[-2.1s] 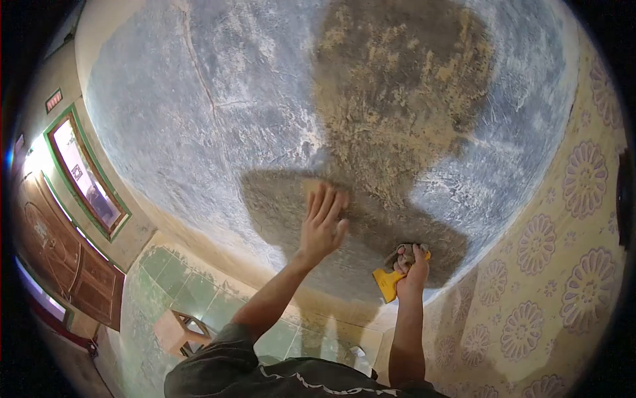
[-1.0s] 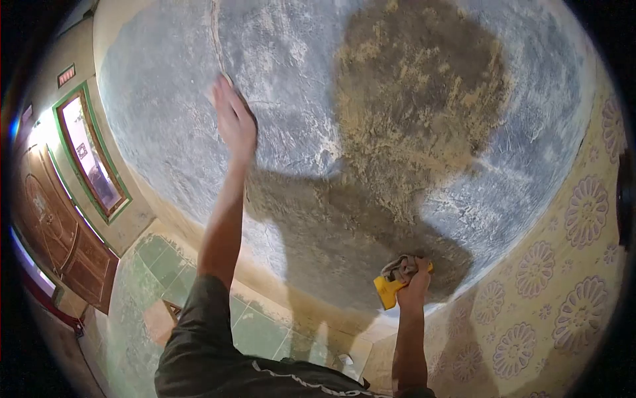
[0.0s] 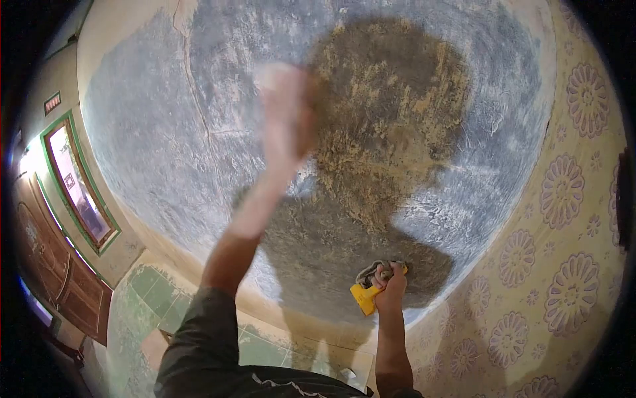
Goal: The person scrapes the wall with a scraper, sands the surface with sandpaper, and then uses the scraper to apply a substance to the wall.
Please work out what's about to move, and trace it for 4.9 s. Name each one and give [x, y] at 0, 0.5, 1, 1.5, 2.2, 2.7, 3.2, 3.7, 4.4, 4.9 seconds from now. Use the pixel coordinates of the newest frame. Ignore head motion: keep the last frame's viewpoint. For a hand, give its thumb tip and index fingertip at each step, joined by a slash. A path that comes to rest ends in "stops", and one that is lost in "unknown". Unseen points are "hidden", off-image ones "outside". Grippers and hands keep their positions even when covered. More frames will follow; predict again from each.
folded piece of sandpaper: [280, 80] [336, 89] [329, 118] [332, 97] [330, 77] [330, 77] [334, 83] [337, 86] [339, 95] [340, 69]
left hand: [292, 103]/[298, 90] [343, 123]/[342, 93] [354, 144]/[352, 111] [361, 126]/[357, 93] [366, 124]/[360, 89] [366, 131]/[358, 94] [375, 132]/[364, 98] [380, 134]/[366, 98] [383, 146]/[371, 109] [383, 120]/[372, 82]

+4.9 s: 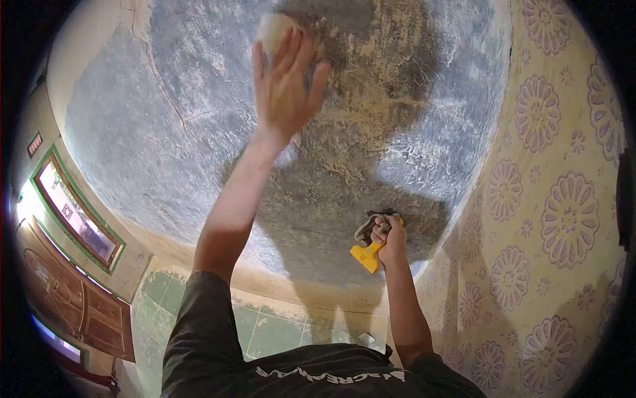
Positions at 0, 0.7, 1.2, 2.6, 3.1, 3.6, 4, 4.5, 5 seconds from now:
yellow plastic scraper: [368, 256] [371, 253] [366, 306] [348, 297] [352, 299] [344, 298] [348, 298] [357, 298] [348, 299]
folded piece of sandpaper: [280, 34] [329, 66] [232, 150] [243, 251] [255, 236] [246, 255] [247, 244] [245, 247] [251, 255]
crumpled gray-brown rag: [372, 227] [374, 227] [362, 283] [335, 290] [334, 291] [334, 291] [336, 291] [343, 291] [335, 290]
left hand: [330, 69]/[313, 38] [353, 112]/[346, 85] [261, 175]/[255, 161] [265, 249]/[256, 245] [270, 241]/[257, 236] [259, 239]/[253, 237] [258, 244]/[257, 240] [254, 244]/[251, 240] [258, 244]/[251, 246]
right hand: [387, 215]/[384, 220] [392, 213]/[389, 220] [363, 265]/[353, 260] [327, 286]/[326, 291] [330, 292]/[327, 295] [325, 289]/[324, 291] [325, 287]/[326, 289] [333, 288]/[333, 291] [326, 285]/[328, 289]

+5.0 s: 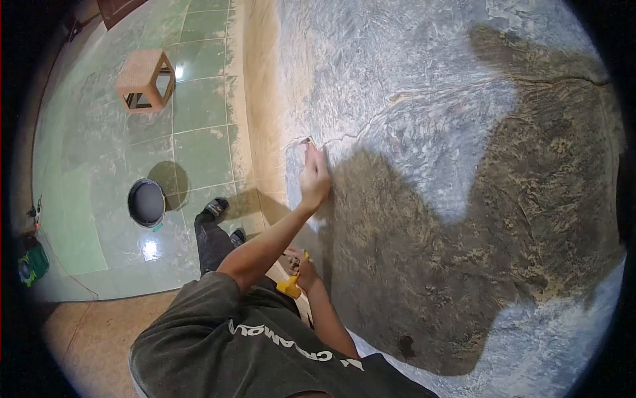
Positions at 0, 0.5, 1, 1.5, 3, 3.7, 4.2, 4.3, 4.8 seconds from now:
yellow plastic scraper: [290, 286] [294, 290] [298, 297] [298, 281] [300, 296] [285, 291] [278, 283] [277, 283] [270, 265]
folded piece of sandpaper: [306, 145] [305, 146] [307, 140] [372, 79] [322, 175] [279, 174] [273, 190] [272, 166] [273, 137]
crumpled gray-brown rag: [294, 264] [298, 268] [302, 275] [303, 259] hidden hidden hidden [277, 269] [273, 249]
left hand: [328, 156]/[320, 138] [337, 149]/[336, 135] [330, 154]/[322, 135] [391, 142]/[392, 112] [324, 186]/[317, 167] [291, 183]/[284, 171] [279, 178]/[283, 179] [280, 164]/[281, 164] [282, 137]/[279, 131]
right hand: [296, 250]/[292, 252] [297, 255]/[293, 253] [306, 262]/[300, 259] [305, 244]/[303, 249] [294, 263]/[294, 257] [281, 270]/[280, 269] [278, 259]/[275, 264] [276, 256]/[274, 261] [271, 240]/[270, 241]

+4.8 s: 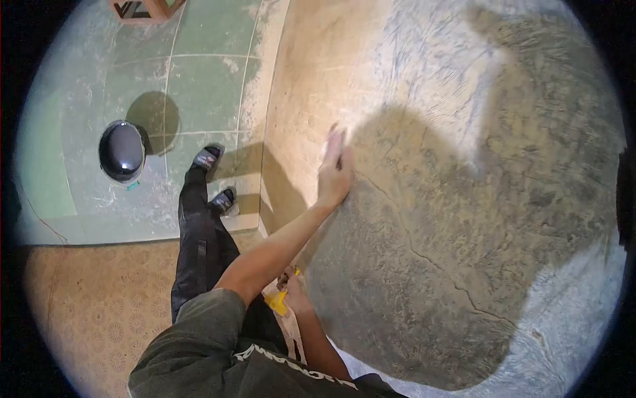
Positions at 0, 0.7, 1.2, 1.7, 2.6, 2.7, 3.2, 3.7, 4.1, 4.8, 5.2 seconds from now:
yellow plastic scraper: [278, 300] [274, 240] [279, 283] [314, 211] [338, 172] [342, 172] [341, 156] [350, 163] [360, 181] [355, 174] [357, 181]
folded piece of sandpaper: [331, 145] [201, 207] [212, 176] [226, 212] hidden hidden hidden hidden [316, 167] [316, 156] [322, 162]
crumpled gray-brown rag: [283, 281] [243, 217] [234, 231] [241, 236] [318, 179] [323, 178] [318, 160] [328, 163] [335, 182] [335, 176] [339, 181]
left hand: [346, 156]/[342, 137] [197, 180]/[218, 206] [210, 175]/[226, 194] [240, 219]/[246, 201] [337, 177]/[328, 193] [340, 176]/[329, 193] [340, 164]/[327, 184] [348, 164]/[334, 181] [357, 191]/[340, 187] [360, 186]/[337, 182] [361, 186]/[342, 177]
right hand: [283, 268]/[280, 267] [253, 232]/[257, 230] [267, 242]/[263, 235] [328, 237]/[318, 223] [339, 185]/[321, 192] [342, 185]/[323, 191] [341, 173]/[322, 171] [352, 173]/[332, 171] [359, 195]/[334, 191] [347, 188]/[335, 174] [348, 185]/[334, 171]

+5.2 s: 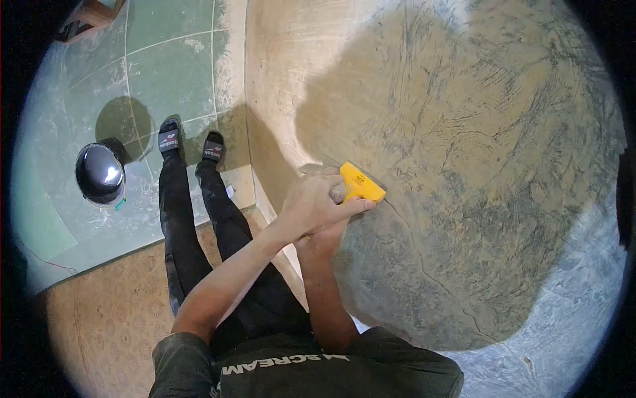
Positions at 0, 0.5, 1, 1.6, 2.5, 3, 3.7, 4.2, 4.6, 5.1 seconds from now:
yellow plastic scraper: [360, 186] [355, 166] [359, 176] [357, 179] [360, 138] [368, 165] [362, 175] [362, 163] [353, 170] [347, 140]
folded piece of sandpaper: [316, 170] [306, 149] [311, 161] [325, 160] [309, 112] [311, 132] [313, 157] hidden hidden hidden
crumpled gray-brown rag: [338, 192] [333, 169] [337, 182] [335, 184] [335, 142] [345, 172] [341, 180] [341, 172] [333, 175] [327, 147]
left hand: [365, 199]/[341, 183] [363, 186]/[335, 175] [367, 195]/[343, 178] [360, 192]/[340, 174] [365, 166]/[340, 151] [378, 184]/[350, 166] [370, 193]/[342, 181] [373, 182]/[337, 177] [361, 186]/[327, 185] [359, 163]/[322, 168]
right hand: [348, 189]/[331, 171] [329, 181]/[322, 171] unknown

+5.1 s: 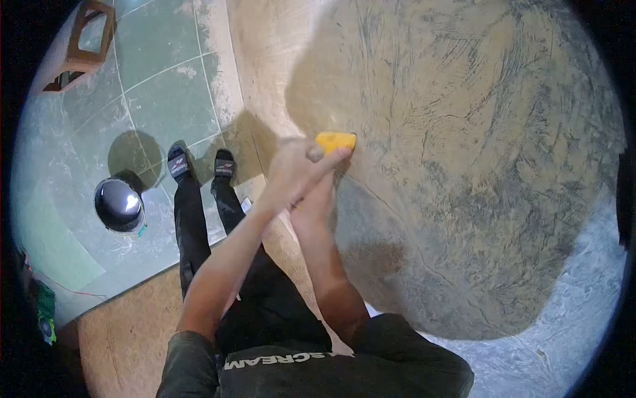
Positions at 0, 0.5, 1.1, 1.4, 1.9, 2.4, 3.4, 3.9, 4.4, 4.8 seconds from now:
yellow plastic scraper: [335, 143] [346, 173] [345, 116] [352, 155] [356, 144] [339, 16] [340, 53] outside outside outside
crumpled gray-brown rag: [315, 153] [325, 182] [323, 127] [333, 168] [334, 155] [313, 28] [317, 61] outside outside outside
left hand: [347, 164]/[314, 173] [353, 180]/[323, 181] [359, 134]/[322, 141] [363, 159]/[332, 151] [369, 151]/[332, 154] [354, 29]/[319, 59] [352, 57]/[313, 69] outside outside outside
right hand: [304, 179]/[313, 168] [336, 180]/[322, 167] [326, 145]/[318, 135] [351, 164]/[331, 150] [350, 134]/[324, 122] [339, 35]/[308, 32] [320, 68]/[318, 68] outside outside outside

